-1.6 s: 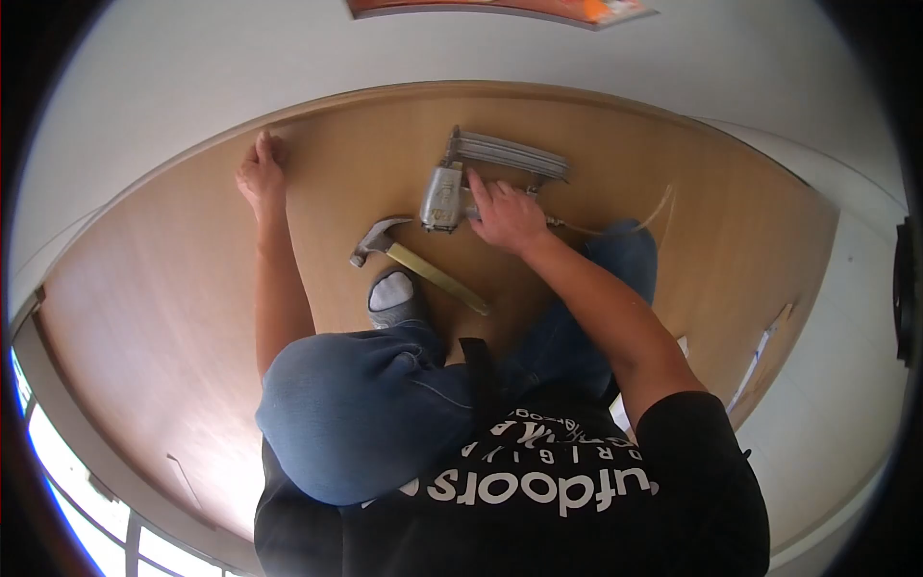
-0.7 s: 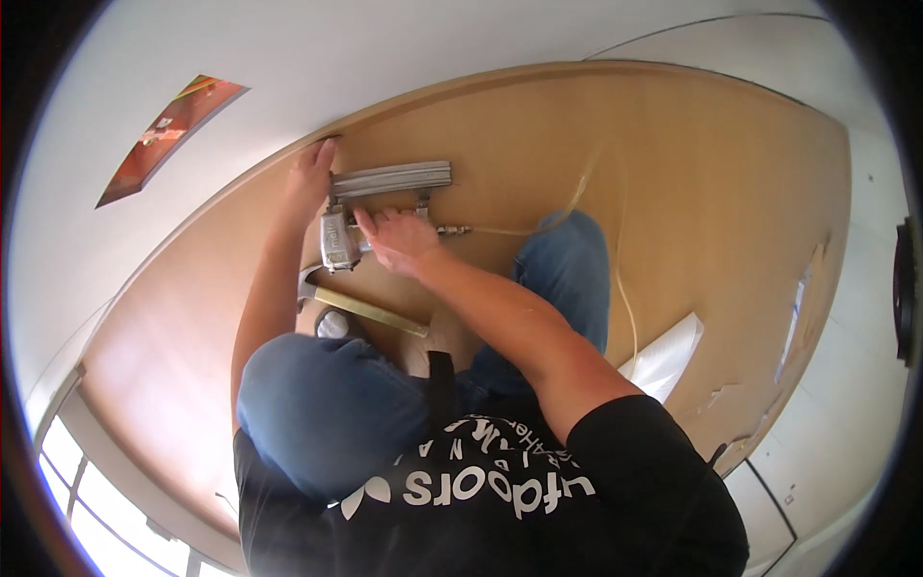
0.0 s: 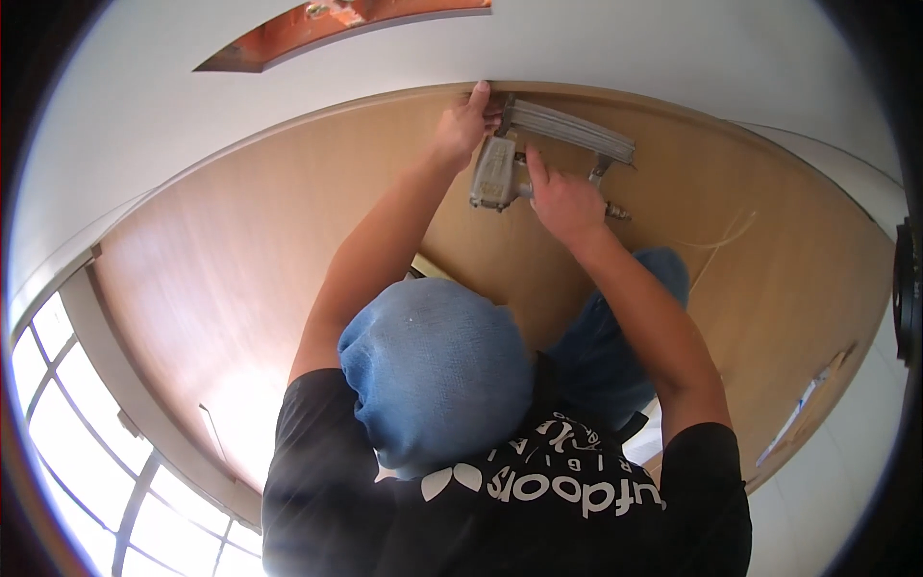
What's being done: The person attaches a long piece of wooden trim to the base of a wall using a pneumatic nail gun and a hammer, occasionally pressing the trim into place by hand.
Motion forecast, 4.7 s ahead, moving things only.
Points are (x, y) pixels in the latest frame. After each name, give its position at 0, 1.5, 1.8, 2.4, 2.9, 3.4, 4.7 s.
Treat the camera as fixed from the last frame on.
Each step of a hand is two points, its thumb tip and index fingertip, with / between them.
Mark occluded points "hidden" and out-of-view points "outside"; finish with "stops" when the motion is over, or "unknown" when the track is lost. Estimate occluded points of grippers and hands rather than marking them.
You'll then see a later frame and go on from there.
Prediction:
silver pneumatic nail gun: (531, 154) (537, 158) (538, 164) (631, 181) (513, 167) (502, 162) (504, 168)
left hand: (483, 83)/(499, 103) (472, 75)/(501, 95) (489, 76)/(515, 97) (464, 88)/(477, 100) (476, 93)/(475, 102) (489, 96)/(493, 108) (392, 128)/(390, 119)
right hand: (541, 194)/(531, 150) (547, 203)/(535, 153) (545, 216)/(542, 164) (636, 185)/(627, 179) (511, 191)/(526, 161) (503, 193)/(510, 162) (521, 192)/(519, 155)

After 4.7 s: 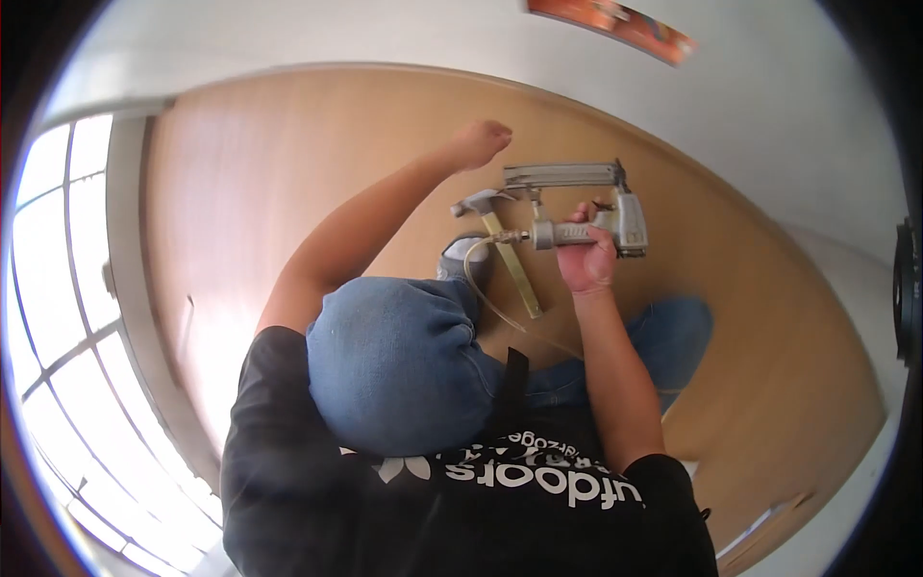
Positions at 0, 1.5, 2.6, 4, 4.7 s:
silver pneumatic nail gun: (584, 206) (587, 158) (592, 152) (603, 165) (603, 165)
left hand: (508, 138)/(505, 132) (600, 191)/(585, 175) (589, 179)/(592, 162) (616, 101)/(594, 109) (614, 110)/(588, 110)
right hand: (590, 229)/(598, 202) (636, 139)/(651, 151) (642, 117)/(651, 140) (643, 129)/(651, 147) (639, 142)/(644, 140)

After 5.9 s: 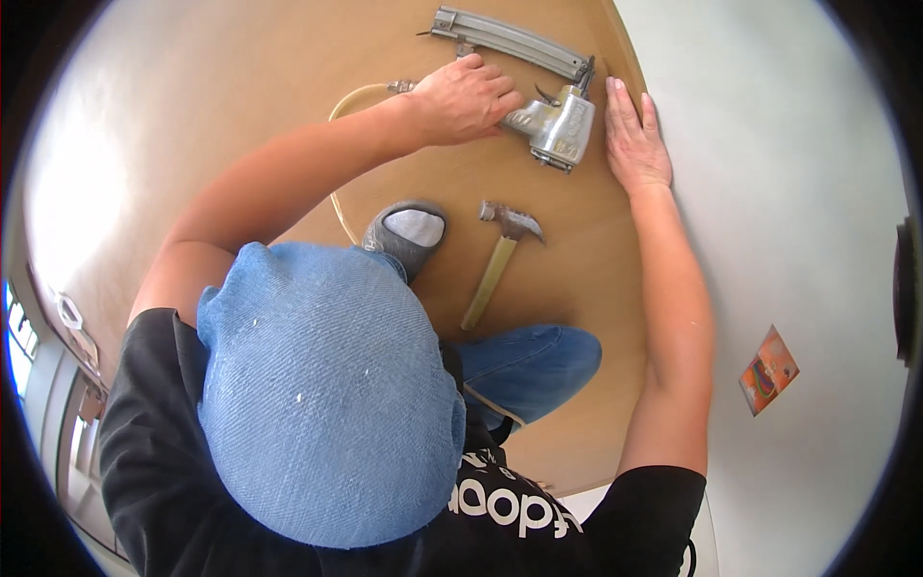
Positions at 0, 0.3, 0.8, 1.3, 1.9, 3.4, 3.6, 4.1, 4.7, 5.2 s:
silver pneumatic nail gun: (528, 91) (525, 93) (511, 78) (491, 84) stops
claw hammer with yellowish handle: (498, 260) (498, 260) (508, 257) (569, 260) (629, 274) (610, 328) (620, 295) (628, 221) (624, 232) (622, 228)
left hand: (494, 133)/(509, 103) (491, 130)/(504, 103) (482, 129)/(494, 100) (620, 71)/(608, 64) (617, 53)/(617, 57) (621, 43)/(629, 49) (612, 24)/(612, 29) (639, 119)/(642, 112) (639, 132)/(642, 113) (479, 146)/(495, 108)
right hand: (615, 129)/(614, 95) (612, 127)/(609, 94) (514, 249)/(552, 236) (551, 275)/(560, 262) (615, 257)/(628, 244) (601, 326)/(618, 314) (606, 286)/(619, 267) (612, 210)/(628, 193) (606, 222)/(627, 204) (605, 214)/(627, 199)

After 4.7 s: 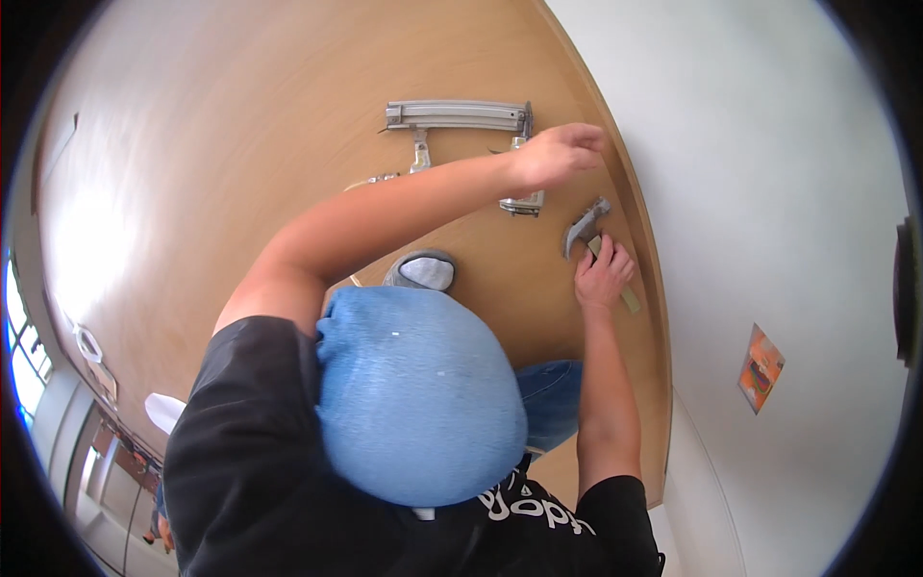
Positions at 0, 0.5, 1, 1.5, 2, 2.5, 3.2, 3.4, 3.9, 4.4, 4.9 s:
silver pneumatic nail gun: (469, 141) (470, 147) (471, 136) (450, 126) (447, 123) (457, 101) (483, 120) (476, 133) (484, 141) (486, 143) (489, 147)
claw hammer with yellowish handle: (604, 258) (599, 254) (597, 249) (586, 235) (585, 238) (583, 250) (583, 256) (585, 257) (589, 258) (592, 259) (580, 256)
left hand: (591, 166)/(597, 146) (457, 202)/(465, 167) (460, 186)/(464, 156) (447, 178)/(447, 148) (445, 174)/(443, 139) (454, 155)/(458, 119) (466, 174)/(461, 146) (462, 183)/(464, 153) (473, 188)/(476, 157) stops
right hand: (590, 251)/(606, 231) (587, 245)/(605, 227) (581, 243)/(599, 225) (570, 233)/(588, 219) (571, 236)/(585, 222) (559, 240)/(586, 227) (561, 250)/(592, 231) (562, 253)/(594, 233) unknown

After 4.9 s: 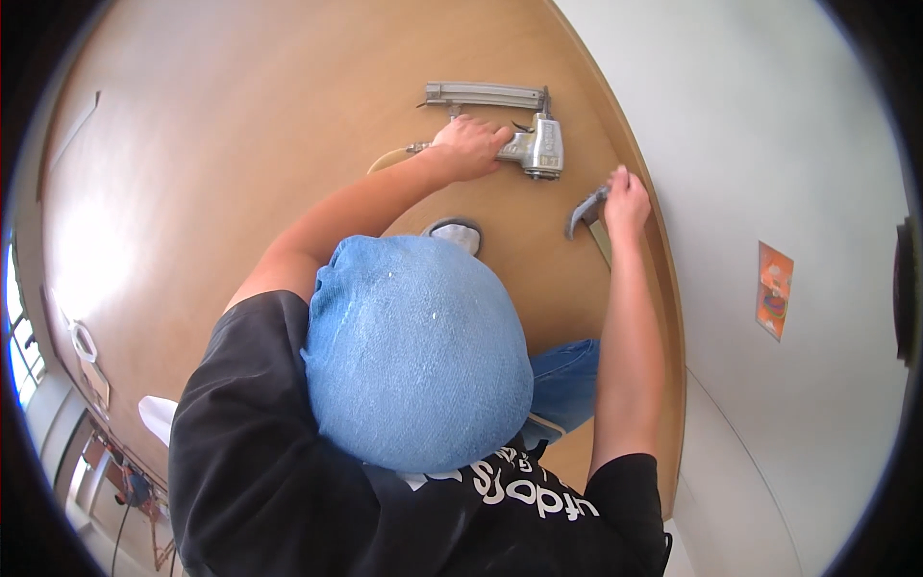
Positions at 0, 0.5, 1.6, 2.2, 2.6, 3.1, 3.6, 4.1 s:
silver pneumatic nail gun: (509, 130) (515, 136) (507, 131) (509, 124) (497, 114) stops
claw hammer with yellowish handle: (598, 235) (598, 235) (598, 235) (598, 235) (598, 235) (595, 227) (577, 249) (614, 295)
left hand: (495, 167)/(497, 141) (497, 169)/(499, 150) (488, 169)/(494, 147) (483, 163)/(491, 140) (475, 153)/(489, 122) (462, 162)/(494, 124) (487, 254)/(489, 234) (592, 286)/(593, 267)
right hand: (621, 169)/(613, 177) (598, 115)/(599, 144) (589, 119)/(588, 146) (542, 247)/(544, 242) (595, 336)/(604, 327) (597, 281)/(613, 273) (595, 261)/(594, 257) (620, 302)/(628, 296)

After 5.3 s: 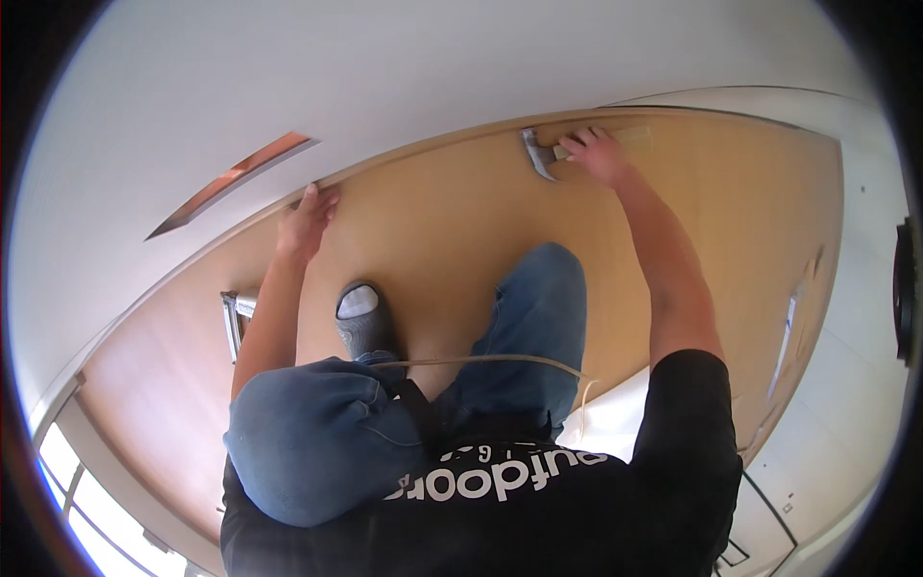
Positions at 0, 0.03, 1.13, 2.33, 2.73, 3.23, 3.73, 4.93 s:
silver pneumatic nail gun: (238, 317) (238, 317) (238, 317) (238, 317) (238, 317) (238, 317) (252, 316) (327, 285)
claw hammer with yellowish handle: (574, 149) (570, 148) (611, 178) (616, 180) (617, 181) (620, 181) (614, 174) (433, 339)
left hand: (312, 186)/(322, 186) (310, 187)/(322, 188) (307, 255)/(296, 240) (286, 202)/(273, 210) (246, 225)/(226, 238) (271, 235)/(241, 227) (287, 336)/(264, 330) (232, 304)/(235, 292)
right hand: (563, 163)/(556, 145) (566, 159)/(559, 140) (610, 192)/(608, 165) (591, 203)/(603, 168) (593, 200)/(603, 170) (592, 201)/(606, 169) (597, 192)/(601, 162) (344, 290)/(339, 269)

